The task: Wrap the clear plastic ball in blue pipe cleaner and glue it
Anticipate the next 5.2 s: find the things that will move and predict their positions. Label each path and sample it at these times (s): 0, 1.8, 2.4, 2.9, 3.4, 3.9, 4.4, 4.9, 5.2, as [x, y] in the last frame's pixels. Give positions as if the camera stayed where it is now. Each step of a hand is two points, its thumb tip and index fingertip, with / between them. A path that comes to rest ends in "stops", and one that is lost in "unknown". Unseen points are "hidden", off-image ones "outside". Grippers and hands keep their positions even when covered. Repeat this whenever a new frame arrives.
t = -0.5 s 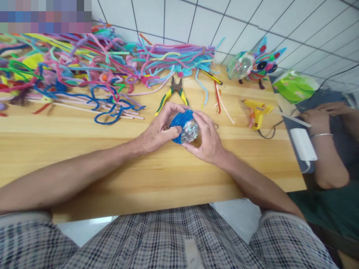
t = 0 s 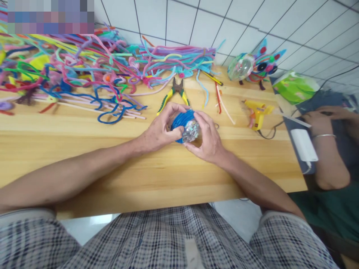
yellow hot glue gun: [257, 111] [257, 107] [232, 133] [225, 138] [224, 141] stops
right hand: [185, 142]/[195, 112] [249, 114]/[251, 117] [219, 143]/[220, 141] [218, 145]/[216, 140] [218, 146]/[215, 140] stops

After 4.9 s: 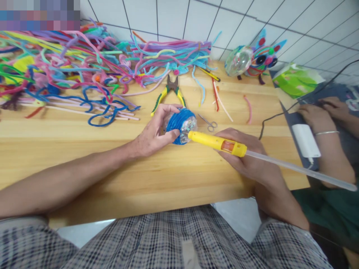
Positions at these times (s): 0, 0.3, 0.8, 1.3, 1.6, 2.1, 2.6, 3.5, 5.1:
yellow hot glue gun: [220, 143] [221, 142] [220, 142] [220, 143] [219, 144] [220, 143] [219, 145] [227, 138] [269, 105]
right hand: [216, 147]/[211, 142] [217, 147]/[211, 142] [216, 147]/[211, 142] [217, 147]/[210, 143] [217, 147]/[210, 143] [217, 147]/[210, 140] [217, 148]/[210, 144] [218, 144]/[215, 134] [269, 120]/[276, 126]

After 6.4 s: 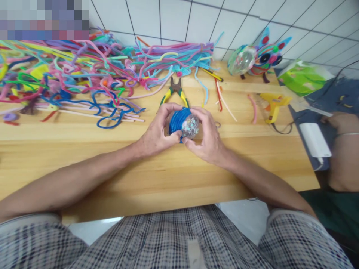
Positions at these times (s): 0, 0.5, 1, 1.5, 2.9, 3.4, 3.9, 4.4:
left hand: [185, 136]/[181, 110] [186, 138]/[182, 111] [186, 138]/[182, 110] [184, 135]/[181, 111] [183, 137]/[182, 110] [185, 139]/[184, 110] [191, 147]/[185, 105] [184, 137]/[181, 101]
right hand: [183, 140]/[188, 110] [182, 140]/[189, 111] [183, 140]/[189, 111] [183, 140]/[189, 111] [182, 139]/[189, 111] [182, 139]/[190, 111] [191, 130]/[197, 108] [192, 128]/[193, 111]

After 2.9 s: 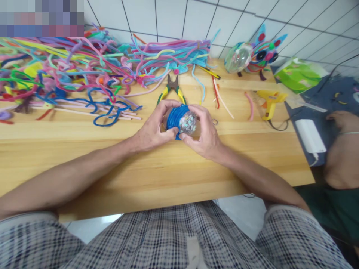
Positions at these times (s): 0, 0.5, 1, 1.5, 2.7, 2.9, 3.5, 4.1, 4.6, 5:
left hand: [180, 133]/[179, 107] [182, 136]/[181, 107] [188, 143]/[182, 102] [181, 134]/[178, 98] [180, 127]/[182, 101] [181, 126]/[183, 102] [177, 113]/[179, 102] [182, 120]/[180, 105] [179, 121]/[177, 105] [175, 121]/[175, 104]
right hand: [179, 136]/[186, 108] [180, 136]/[187, 107] [188, 127]/[194, 105] [189, 125]/[190, 108] [195, 117]/[190, 117] [196, 118]/[190, 119] [181, 135]/[193, 103] [179, 135]/[191, 106] [179, 139]/[195, 106] [175, 141]/[192, 107]

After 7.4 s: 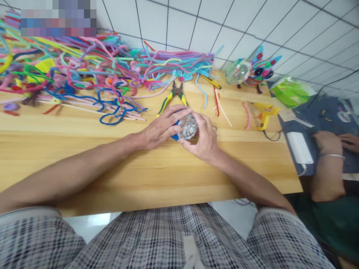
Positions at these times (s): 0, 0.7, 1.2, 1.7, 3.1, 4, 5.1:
long dark blue pipe cleaner: [112, 109] [112, 109] [112, 109] [112, 109] [158, 73] [155, 95] [171, 93]
left hand: [178, 134]/[192, 111] [179, 136]/[192, 112] [184, 142]/[188, 106] [172, 114]/[183, 100] [164, 76]/[162, 78] [152, 82]/[153, 88] [140, 85]/[141, 90]
right hand: [178, 139]/[190, 112] [179, 139]/[190, 112] [180, 140]/[190, 115] [195, 132]/[206, 109] [150, 51]/[161, 73] [167, 78]/[169, 84] [209, 72]/[209, 76]

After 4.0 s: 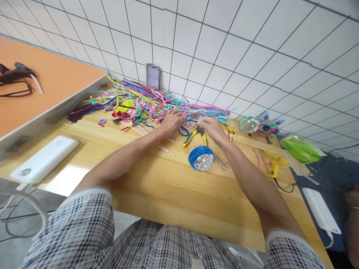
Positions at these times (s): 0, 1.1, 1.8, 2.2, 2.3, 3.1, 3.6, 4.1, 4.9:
long dark blue pipe cleaner: [185, 129] [195, 130] [207, 120] [200, 120] [200, 121] [200, 118] [200, 120] [205, 127] [201, 127]
left hand: [184, 121]/[184, 124] [175, 121]/[174, 124] [204, 124]/[201, 125] [202, 118]/[195, 123] [200, 120]/[195, 124] [203, 119]/[196, 127] [199, 122]/[199, 126] [203, 129]/[202, 130] [198, 129]/[199, 129]
right hand: [197, 122]/[197, 125] [226, 123]/[226, 125] [223, 118]/[222, 122] [217, 125]/[216, 128] [214, 125]/[213, 128] [217, 121]/[216, 118] [212, 118]/[209, 126] [216, 115]/[209, 127] [218, 115]/[215, 124]

